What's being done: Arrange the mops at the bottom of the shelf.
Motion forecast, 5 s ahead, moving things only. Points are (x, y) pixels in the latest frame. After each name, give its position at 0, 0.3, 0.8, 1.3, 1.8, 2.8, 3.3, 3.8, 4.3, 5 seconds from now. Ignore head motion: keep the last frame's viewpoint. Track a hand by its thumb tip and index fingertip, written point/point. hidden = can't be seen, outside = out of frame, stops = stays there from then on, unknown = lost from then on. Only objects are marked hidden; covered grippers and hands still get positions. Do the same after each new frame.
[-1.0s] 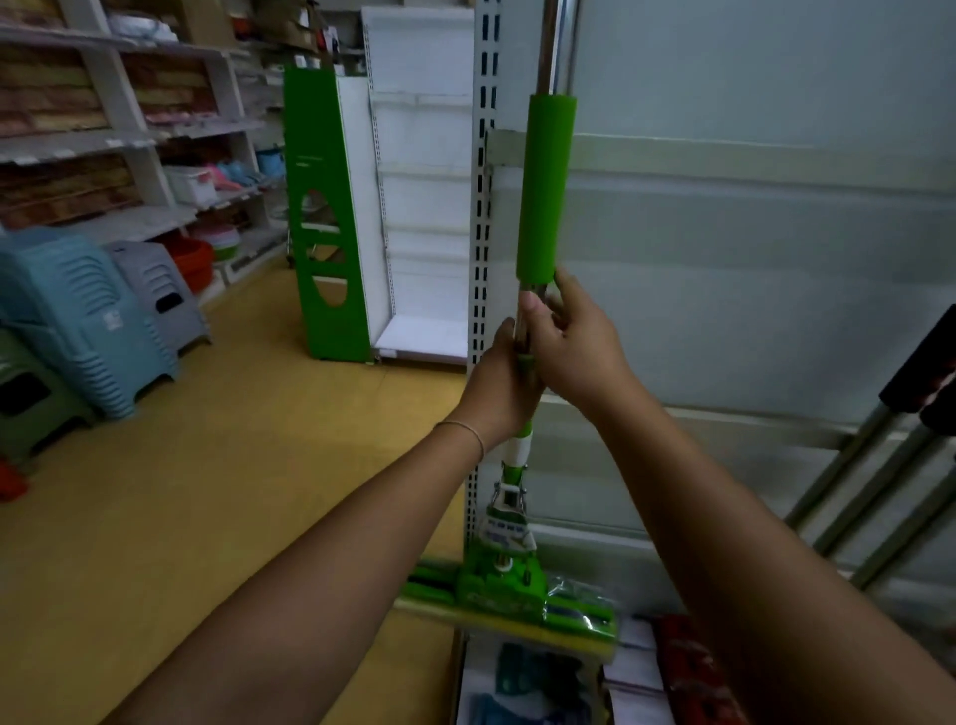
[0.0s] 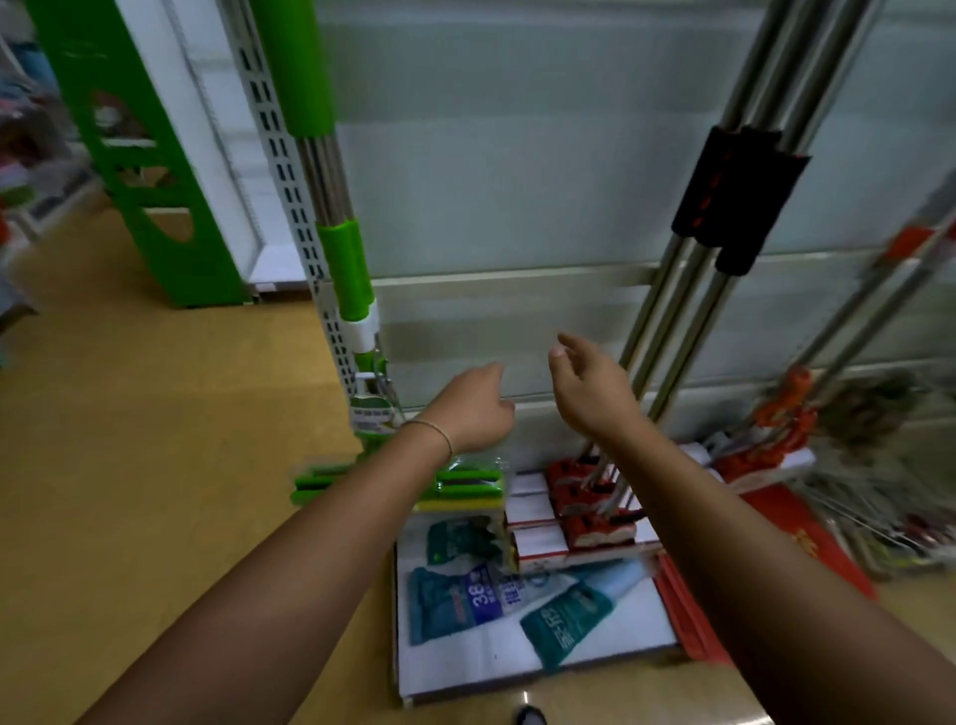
bunch of red mops with black grips: (742, 202) (742, 202) (693, 221) (685, 215) (728, 202) (729, 206) (721, 211) (725, 201) (730, 201) (736, 206)
left hand: (510, 396)/(498, 373) (643, 380)/(607, 319) unknown
right hand: (553, 348)/(561, 335) (683, 313)/(689, 298) (720, 234)/(730, 203) (712, 219)/(715, 190) (852, 13)/(833, 2) (828, 139)/(785, 177) (699, 338)/(691, 324) (682, 342)/(677, 330) (675, 362)/(670, 344) (785, 324)/(771, 331)

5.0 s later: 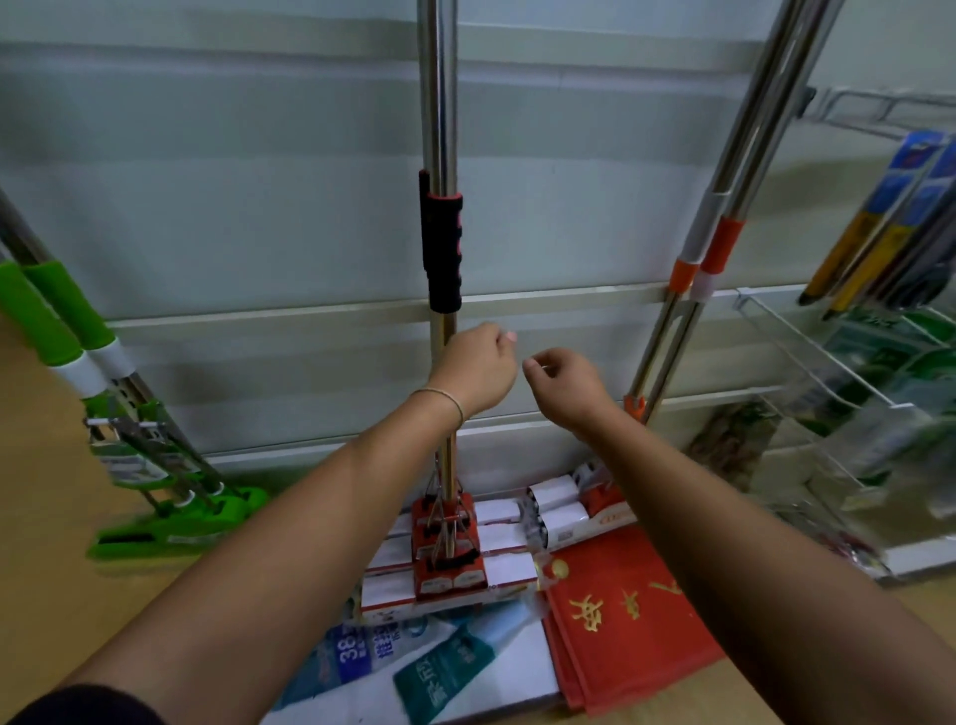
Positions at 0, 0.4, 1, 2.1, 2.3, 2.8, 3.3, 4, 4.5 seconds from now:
orange sponge mop with red grip: (721, 247) (721, 247) (726, 244) (703, 247) (709, 244) (709, 243) (708, 245) (701, 245) (717, 248)
left hand: (509, 329)/(501, 356) (616, 302)/(596, 307) (754, 249)/(724, 252) (725, 236)/(689, 233) (745, 197)/(707, 195) (737, 199)/(699, 182) (731, 209)/(705, 189) (730, 209)/(694, 176) (750, 227)/(699, 206)
right hand: (526, 359)/(527, 365) (648, 326)/(642, 336) (714, 303)/(710, 305) (685, 297)/(675, 297) (684, 297)/(675, 303) (684, 295)/(675, 301) (675, 315)/(676, 315) (666, 316)/(667, 314) (670, 318)/(681, 324)

